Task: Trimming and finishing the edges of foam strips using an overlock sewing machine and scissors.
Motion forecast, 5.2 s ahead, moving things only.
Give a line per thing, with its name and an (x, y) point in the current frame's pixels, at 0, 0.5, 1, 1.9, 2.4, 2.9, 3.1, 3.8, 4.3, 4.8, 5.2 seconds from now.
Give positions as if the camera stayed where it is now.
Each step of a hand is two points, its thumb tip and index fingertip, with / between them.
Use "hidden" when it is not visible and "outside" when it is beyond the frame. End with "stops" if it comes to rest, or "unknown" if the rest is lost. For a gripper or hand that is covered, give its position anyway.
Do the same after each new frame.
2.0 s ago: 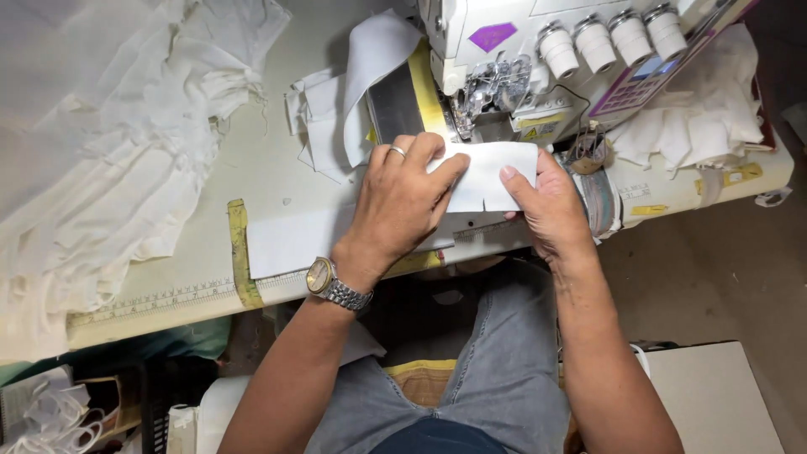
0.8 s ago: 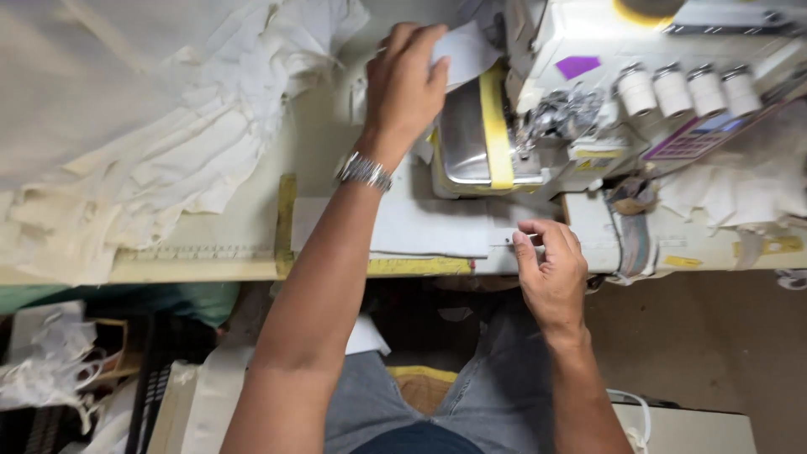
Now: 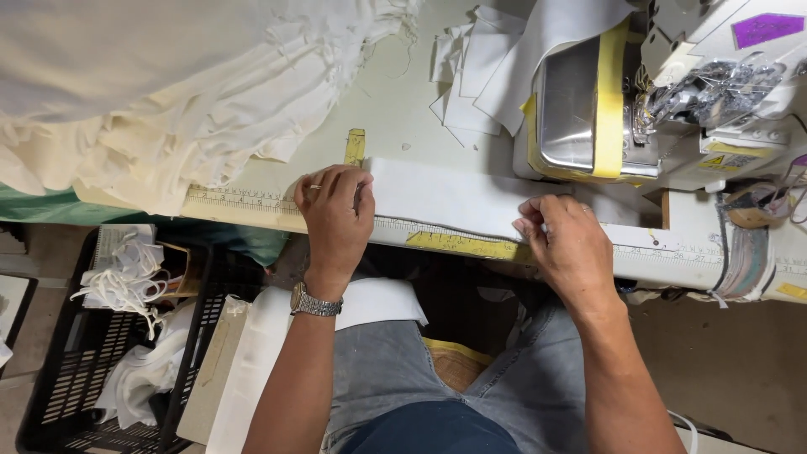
white foam strip: (448, 202) (468, 207) (541, 153) (592, 153) outside (540, 36) stops
white foam strip: hidden (446, 200) (446, 200) (446, 200) (446, 200) (446, 200) (446, 200) (566, 260) (604, 162) (614, 159) (591, 126)
left hand: (368, 185)/(370, 179) (470, 255)/(492, 247) (507, 98)/(542, 70) (616, 144)/(624, 132) (620, 53)/(618, 50) (426, 121)/(415, 94) (364, 185)/(351, 171) (533, 285)/(550, 279) (618, 185)/(645, 163) (629, 155)/(623, 151) (617, 110)/(616, 103)
right hand: (521, 224)/(529, 216) (521, 222)/(531, 193) (641, 193)/(647, 186) (689, 163)/(713, 150) (662, 204)/(700, 195) (525, 221)/(531, 216) (520, 224)/(528, 215) (536, 223)/(540, 203) (660, 183)/(669, 171) (678, 169)/(685, 160) (677, 156)/(707, 156)

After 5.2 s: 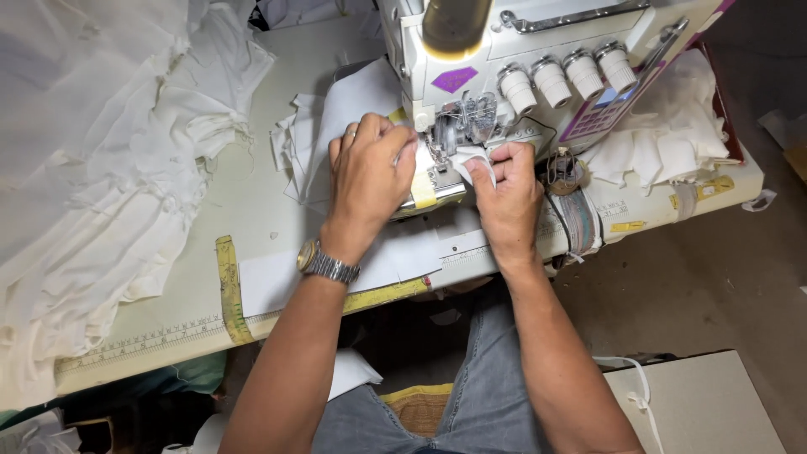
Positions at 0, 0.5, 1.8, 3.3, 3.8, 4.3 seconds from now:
white foam strip: (410, 164) (356, 106) (358, 92) hidden hidden hidden
white foam strip: (366, 265) (366, 265) (435, 188) (328, 200) stops
stack of white foam strips: (351, 372) (351, 372) (351, 372) (299, 402) (345, 378) (381, 351)
left hand: (413, 149)/(412, 144) (342, 125)/(333, 107) (425, 188)/(428, 181) (248, 422)/(261, 417) (329, 406)/(326, 387) (357, 377)/(342, 337)
right hand: (478, 165)/(497, 157) (432, 241)/(428, 237) (487, 179)/(496, 156) (433, 383)/(431, 373) (352, 402)/(339, 352) (385, 346)/(377, 349)

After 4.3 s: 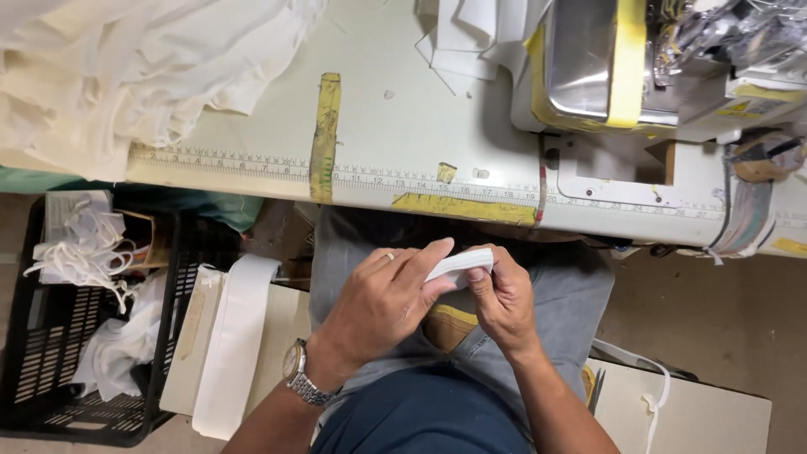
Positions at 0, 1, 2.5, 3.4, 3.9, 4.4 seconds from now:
stack of white foam strips: (456, 265) (467, 160) (448, 158) stops
black-handled scissors: (595, 393) hidden (592, 426) (522, 309) (519, 278) (519, 238)
left hand: (456, 286)/(454, 240) (348, 131)/(325, 147) unknown
right hand: (475, 264)/(461, 263) (572, 155)/(594, 167) (575, 449)/(588, 440) (517, 360)/(502, 316) (509, 325)/(502, 280) (503, 275)/(500, 243)

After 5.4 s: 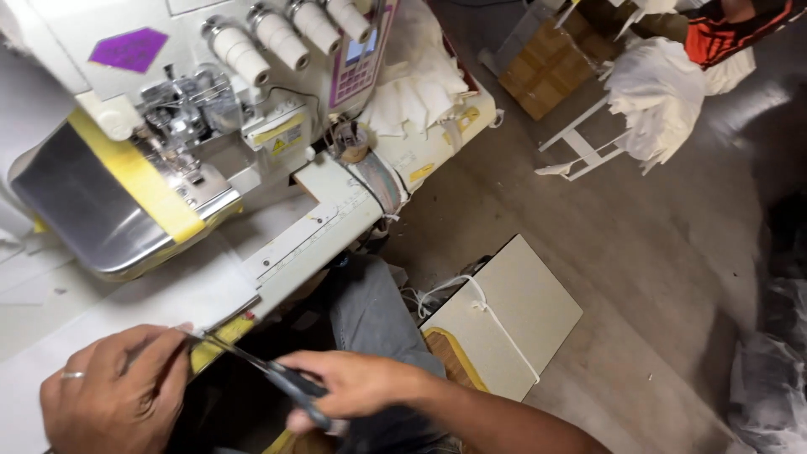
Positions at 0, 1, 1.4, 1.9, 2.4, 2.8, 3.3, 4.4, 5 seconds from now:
white foam strip: hidden (95, 358) (82, 358) (151, 239) (227, 199) (203, 184) (50, 55) (8, 99) (8, 99)
white foam strip: hidden hidden hidden hidden hidden hidden hidden (81, 366) (164, 237)
left hand: (177, 333)/(180, 326) outside outside outside (209, 203)/(205, 192) (178, 178)/(177, 167) (56, 80)/(58, 79) outside outside
right hand: (298, 422)/(274, 379) (241, 311)/(232, 300) (210, 298)/(201, 278) (279, 219)/(272, 187) (276, 180)/(275, 163) (262, 165)/(278, 147) (298, 217)/(304, 191) (202, 308)/(200, 289) (272, 206)/(275, 195)

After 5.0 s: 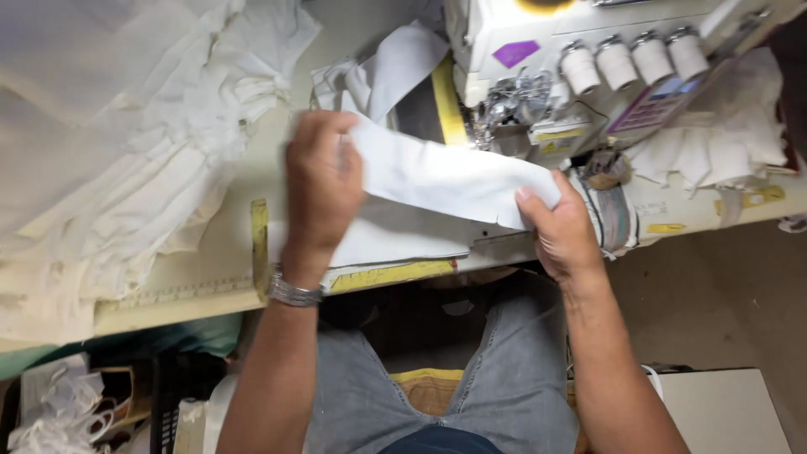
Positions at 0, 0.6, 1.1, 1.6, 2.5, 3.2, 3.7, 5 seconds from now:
white foam strip: (448, 179) (478, 176) (433, 114) (410, 80) (410, 80) (410, 80) (410, 80) hidden
white foam strip: hidden hidden hidden (382, 239) (446, 254) (480, 186) (477, 164) (417, 89)
left hand: (354, 139)/(364, 128) (466, 166)/(472, 158) (455, 109)/(452, 110) (358, 128)/(352, 100) (399, 295)/(409, 286) (472, 182)/(479, 172) (475, 148)/(477, 138) (287, 245)/(270, 237)
right hand: (516, 193)/(521, 185) (524, 174)/(530, 161) (523, 180)/(550, 164) (447, 227)/(447, 224) (451, 239)/(451, 216) (525, 182)/(525, 171) (525, 164)/(532, 156) (437, 237)/(440, 225)

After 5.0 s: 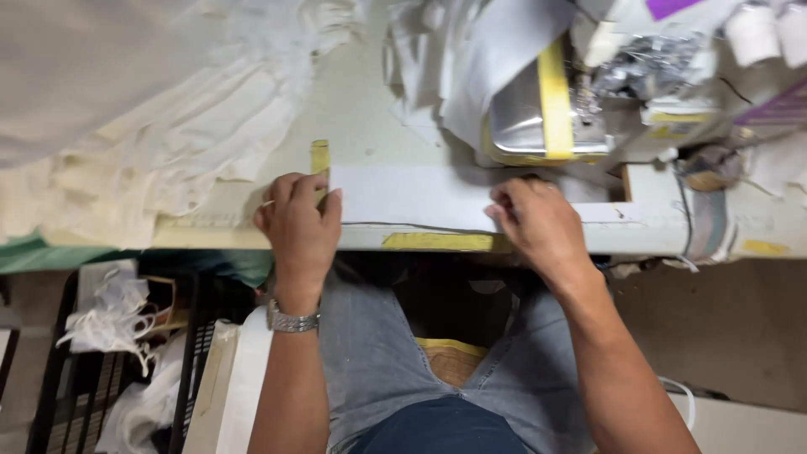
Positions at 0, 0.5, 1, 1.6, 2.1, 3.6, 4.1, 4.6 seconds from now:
white foam strip: (416, 193) (431, 200) (523, 157) (557, 144) (513, 68) (501, 55) stops
white foam strip: hidden hidden hidden hidden hidden (421, 199) (427, 202) (487, 157)
left hand: (339, 194)/(324, 182) (389, 228)/(397, 225) (441, 103)/(460, 81) (563, 137)/(569, 126) (553, 66)/(551, 61) (333, 197)/(331, 186) (353, 206)/(358, 206) (368, 89)/(362, 81)
right hand: (494, 213)/(500, 200) (490, 212)/(496, 187) (589, 178)/(598, 159) (622, 151)/(634, 139) (613, 171)/(646, 157) (492, 211)/(501, 205) (490, 211)/(503, 197) (594, 196)/(593, 184)

